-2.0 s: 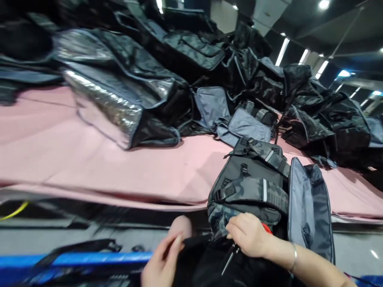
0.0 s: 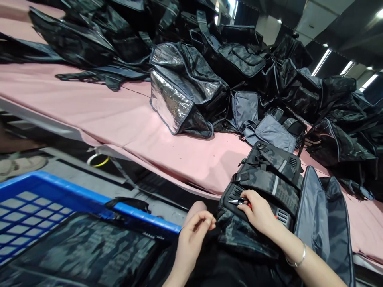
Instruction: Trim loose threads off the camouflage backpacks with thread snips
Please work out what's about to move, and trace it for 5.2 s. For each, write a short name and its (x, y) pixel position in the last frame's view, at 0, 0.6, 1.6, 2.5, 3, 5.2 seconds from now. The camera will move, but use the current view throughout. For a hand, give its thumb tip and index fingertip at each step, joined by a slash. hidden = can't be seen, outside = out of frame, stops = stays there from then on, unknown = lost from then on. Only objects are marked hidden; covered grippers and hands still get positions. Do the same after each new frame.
black thread snips: (239, 202) (238, 203) (237, 204) (244, 244) (237, 248) hidden
small red cloth: (276, 217) (273, 220) (271, 222) (280, 246) hidden hidden
right hand: (242, 207)/(241, 201) (240, 208)/(239, 201) (238, 210)/(237, 204) (238, 255)/(238, 234) (241, 254)/(234, 241) unknown

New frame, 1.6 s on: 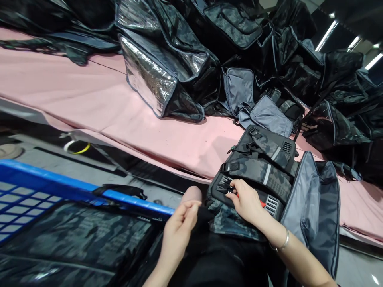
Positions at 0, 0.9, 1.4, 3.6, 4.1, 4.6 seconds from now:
camouflage backpack with foil lining: (260, 183) (257, 181) (253, 187) hidden (293, 195) (243, 166)
black thread snips: (229, 189) (235, 226) (228, 230) hidden hidden hidden
small red cloth: (263, 205) (271, 227) hidden hidden (364, 257) hidden
right hand: (230, 194)/(229, 188) (230, 236)/(229, 217) (232, 235)/(225, 224) unknown

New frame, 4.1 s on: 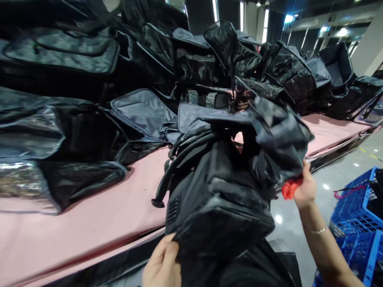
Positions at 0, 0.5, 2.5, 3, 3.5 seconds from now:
camouflage backpack with foil lining: (221, 187) (189, 187) (192, 216) (199, 217) (201, 211)
black thread snips: hidden hidden (193, 257) (206, 282) (210, 282)
small red cloth: (291, 188) hidden hidden (231, 241) (234, 244)
left hand: (171, 242)/(176, 235) (167, 256)/(167, 259) outside unknown
right hand: (306, 163)/(293, 155) (215, 171)/(209, 175) (209, 247)/(207, 249) (207, 283)/outside (210, 284)/outside

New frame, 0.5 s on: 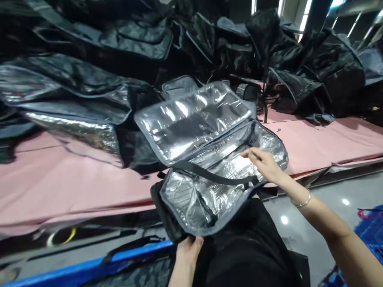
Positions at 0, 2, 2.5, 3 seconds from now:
camouflage backpack with foil lining: (215, 167) (216, 193) (219, 196) (222, 191)
black thread snips: hidden (214, 228) (221, 252) (223, 253)
left hand: (193, 220)/(194, 222) (191, 265)/(191, 262) unknown
right hand: (247, 157)/(240, 159) (228, 223)/(226, 225) (222, 253)/(219, 257) (224, 255)/(218, 255)

